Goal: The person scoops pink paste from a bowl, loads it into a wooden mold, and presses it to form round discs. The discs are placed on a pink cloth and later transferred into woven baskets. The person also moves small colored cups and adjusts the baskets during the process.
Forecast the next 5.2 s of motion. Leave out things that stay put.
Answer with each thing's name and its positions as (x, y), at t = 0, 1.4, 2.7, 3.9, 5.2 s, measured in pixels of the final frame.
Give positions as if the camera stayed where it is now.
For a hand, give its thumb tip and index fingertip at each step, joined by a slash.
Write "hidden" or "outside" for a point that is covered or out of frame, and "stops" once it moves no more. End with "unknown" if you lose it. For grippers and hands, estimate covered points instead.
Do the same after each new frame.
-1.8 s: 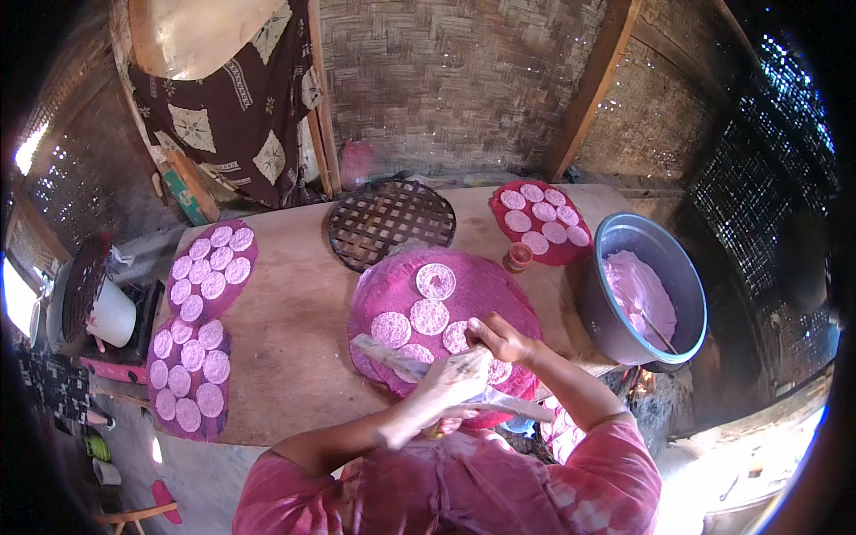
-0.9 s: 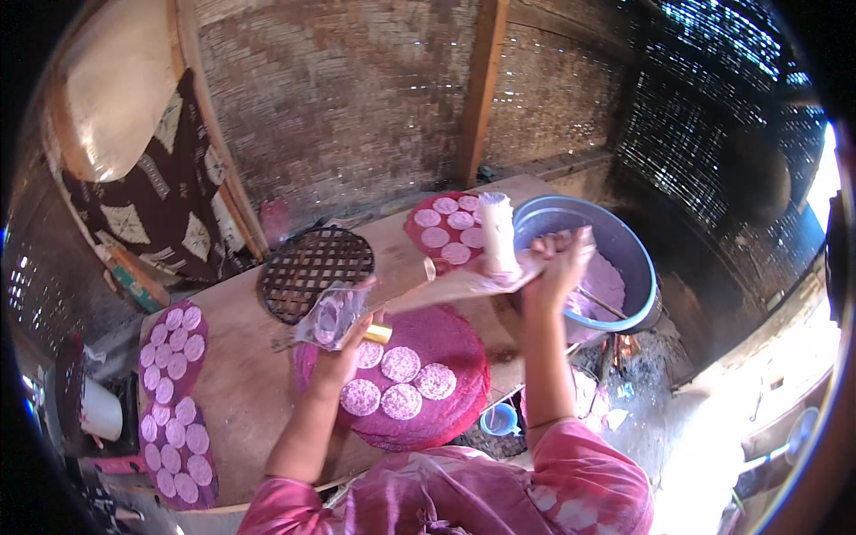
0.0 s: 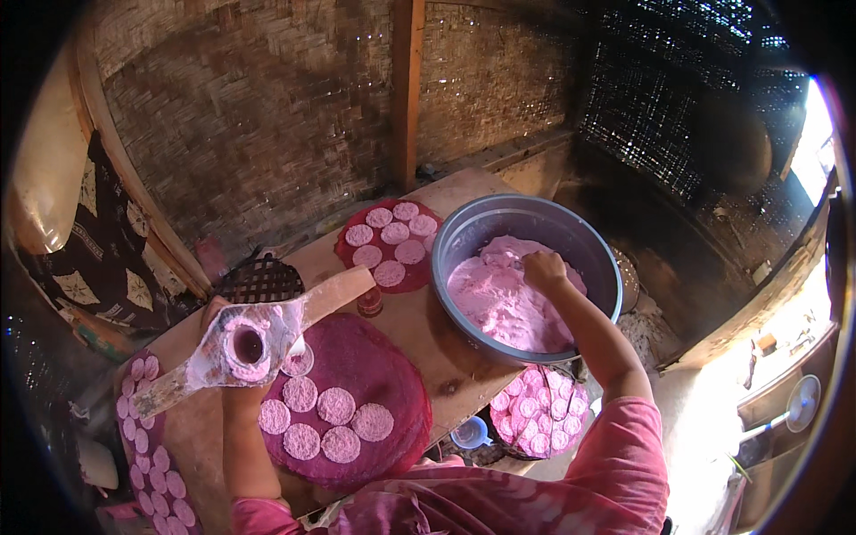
wooden press mold with brass cylinder: (250, 345) (505, 254) (478, 247) (459, 194) (294, 455)
wooden plunger with white piston: (297, 348) (402, 256) (387, 265) (368, 255) (285, 436)
long paste spatula: (524, 272) (570, 286) (564, 268) (528, 260) (554, 319)
left hand: (274, 339)/(258, 321) (521, 273)/(503, 242) (492, 256)/(481, 232) (478, 199)/(463, 193) (327, 474)/(317, 442)
right hand: (529, 270)/(528, 268) (573, 293)/(561, 269) (571, 280)/(557, 255) (541, 306)/(531, 286) (329, 501)/(295, 423)

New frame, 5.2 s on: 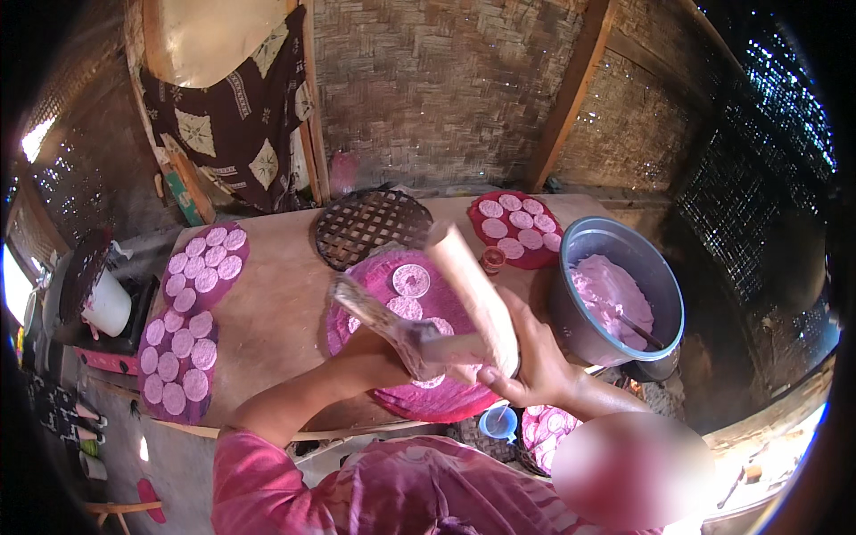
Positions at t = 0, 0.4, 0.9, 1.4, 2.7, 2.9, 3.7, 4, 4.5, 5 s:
wooden press mold with brass cylinder: (415, 345) (409, 352) (435, 252) (424, 252) (256, 313) (270, 309) (437, 255) (454, 270) (452, 267) (443, 280)
wooden plunger with white piston: (475, 297) (434, 316) (475, 207) (437, 233) (275, 331) (286, 331) (470, 233) (472, 251) (467, 251) (459, 268)
small white ring mold: (411, 281) (411, 281) (411, 281) (411, 281) (449, 285) (458, 302) (443, 297) stops
left hand: (446, 370)/(440, 340) (438, 388)/(454, 355) (395, 132)/(445, 133) (378, 190)/(397, 191) (161, 278)/(214, 331) (165, 262)/(210, 323) (393, 159)/(428, 168) (408, 195)/(429, 201) (414, 201)/(427, 209) (409, 214)/(422, 222)
right hand: (479, 374)/(492, 287) (472, 368)/(456, 339) (534, 253)/(460, 302) (460, 253)/(456, 279) (462, 275)/(465, 278) (475, 289)/(478, 291) (506, 271)/(472, 298) (495, 264)/(484, 297) (486, 271)/(488, 300) (478, 287)/(482, 318)

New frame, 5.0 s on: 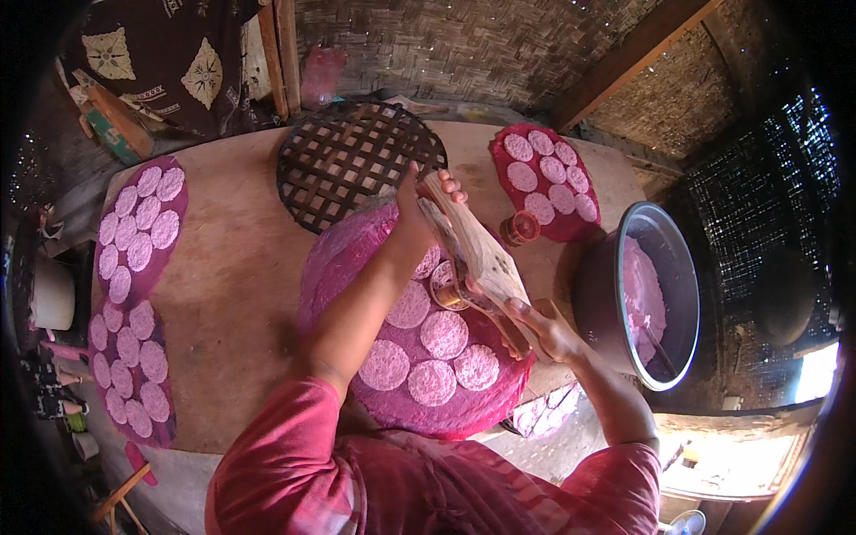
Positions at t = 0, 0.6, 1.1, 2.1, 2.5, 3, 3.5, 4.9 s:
wooden press mold with brass cylinder: (463, 274) (459, 272) (298, 364) (529, 315) (503, 304) (513, 318) (512, 314) hidden
wooden plunger with white piston: (487, 261) (478, 254) (318, 416) (558, 295) (522, 286) (529, 300) (529, 294) (320, 393)
small white ring mold: (451, 286) (451, 286) (452, 282) (490, 318) stops
left hand: (416, 159)/(438, 177) (414, 134)/(431, 162) (74, 231)/(199, 415) (461, 147)/(491, 184) (445, 173)/(464, 201) (461, 205)/(474, 226) (461, 191)/(477, 209) (206, 150)/(227, 259)
right hand: (513, 299)/(506, 332) (505, 295)/(500, 327) (477, 278)/(476, 279) (575, 294)/(531, 329) (545, 291)/(524, 335) (555, 309)/(546, 352) (554, 300)/(545, 344) (491, 339)/(499, 286)

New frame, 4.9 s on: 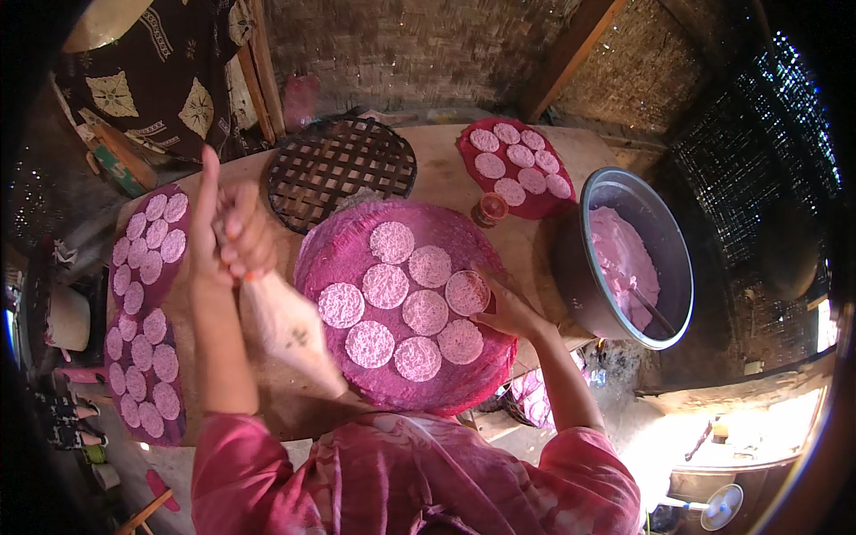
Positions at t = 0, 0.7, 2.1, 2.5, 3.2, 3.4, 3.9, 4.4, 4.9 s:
wooden plunger with white piston: (288, 328) (263, 390) (250, 388) stops
small white ring mold: (468, 292) (468, 293) (531, 289) stops
round pink mesh cloth with discs: (407, 305) (407, 305) (408, 308) (406, 307) (410, 305) (408, 303) (404, 302) (297, 256) (168, 266)
left hand: (205, 154)/(221, 229) (237, 285)/(246, 308) (308, 332)/(302, 320) (313, 333)/(307, 325) (310, 316)/(304, 316) (306, 308)/(303, 303) (312, 289)/(311, 285) (211, 239)/(216, 234) (126, 309)/(128, 305)
right hand: (475, 317)/(475, 264) (469, 319)/(474, 261) (470, 299)/(447, 284) (501, 274)/(493, 261) (507, 272)/(507, 269) (496, 277)/(495, 279) (489, 261)/(490, 260) (383, 175)/(389, 170) (208, 177)/(215, 173)

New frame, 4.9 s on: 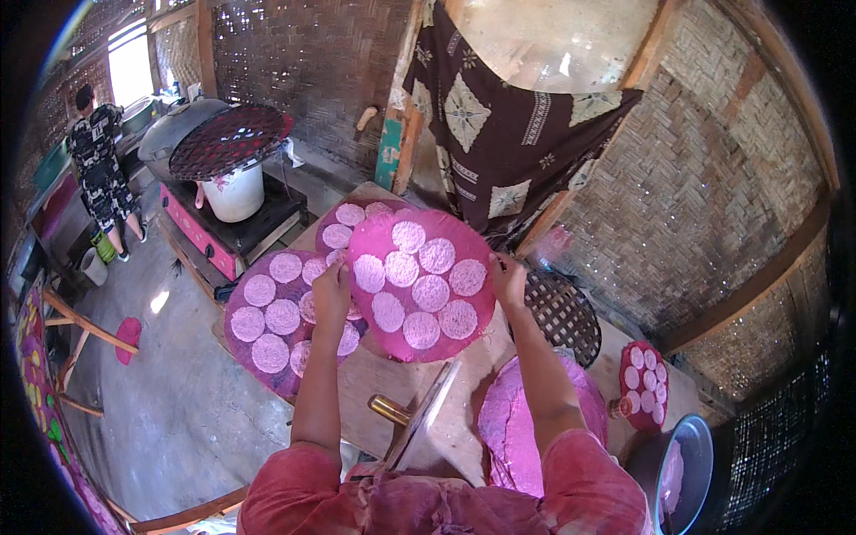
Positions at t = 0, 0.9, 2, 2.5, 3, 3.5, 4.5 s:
wooden press mold with brass cylinder: (407, 419) (415, 398) hidden hidden hidden hidden hidden
wooden plunger with white piston: (428, 412) (431, 401) (472, 402) stops
small white ring mold: (609, 468) (609, 468) (520, 437) (537, 414) (573, 427) (581, 435) (528, 446)
round pink mesh cloth with discs: (420, 284) (414, 309) stops
plain round pink mesh cloth: (538, 417) (546, 432) (561, 437) (578, 423) (560, 432) (559, 427) (541, 426)
left hand: (345, 268)/(344, 265) (431, 418)/(418, 375) (465, 394)/(445, 354) (461, 394)/(441, 353) (462, 395)/(441, 353) (471, 397)/(451, 354) (466, 393)/(443, 351)
right hand: (493, 257)/(494, 256) (577, 400)/(574, 398) (501, 450)/(508, 446) (526, 426)/(530, 410) (582, 426)/(592, 410) (591, 423)/(595, 418) (529, 423)/(539, 423)

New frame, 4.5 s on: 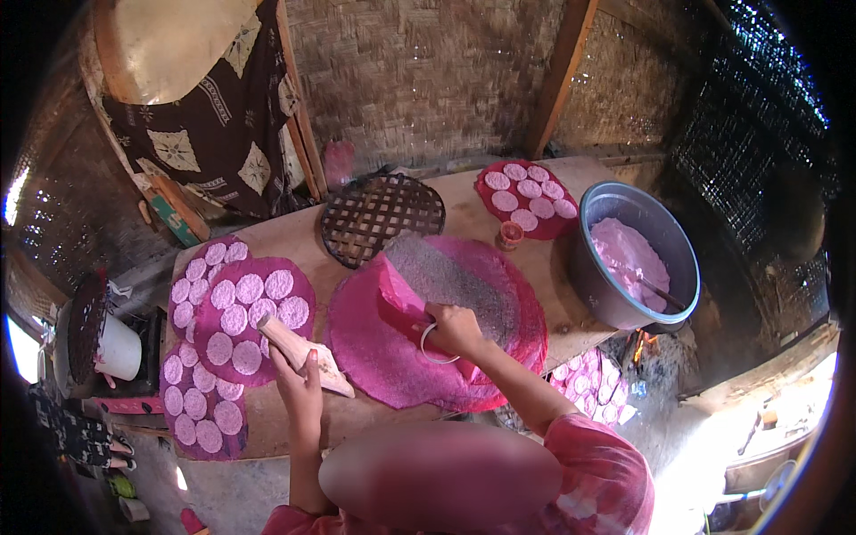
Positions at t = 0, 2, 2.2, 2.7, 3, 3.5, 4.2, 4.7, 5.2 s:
wooden press mold with brass cylinder: hidden (322, 359) (348, 338) (420, 335) (478, 327) (440, 279) (426, 209) (453, 238) (470, 207)
wooden plunger with white piston: (309, 357) (330, 361) (354, 351) (438, 347) (491, 301) (558, 280) (472, 254) (485, 270) (453, 263)
long paste spatula: (657, 290) (657, 290) (657, 290) (657, 290) (657, 290) (657, 290) (643, 282) (627, 250) (634, 253)
plain round pink mesh cloth: (399, 328) (482, 308) stops
left hand: (312, 353)/(271, 335) (329, 355)/(293, 327) (339, 344)/(301, 314) (475, 359)/(478, 333) (498, 341)/(482, 348) (451, 297)/(428, 282) (450, 233)/(452, 210) (470, 252)/(479, 240) (492, 215)/(486, 196)
right hand: (420, 323)/(434, 314) (434, 353)/(444, 319) (398, 405)/(400, 361) (509, 322)/(517, 332) (536, 293)/(502, 255) (557, 206)/(563, 188) (647, 288)/(647, 286) (628, 258)/(631, 257) (631, 257)/(631, 257)

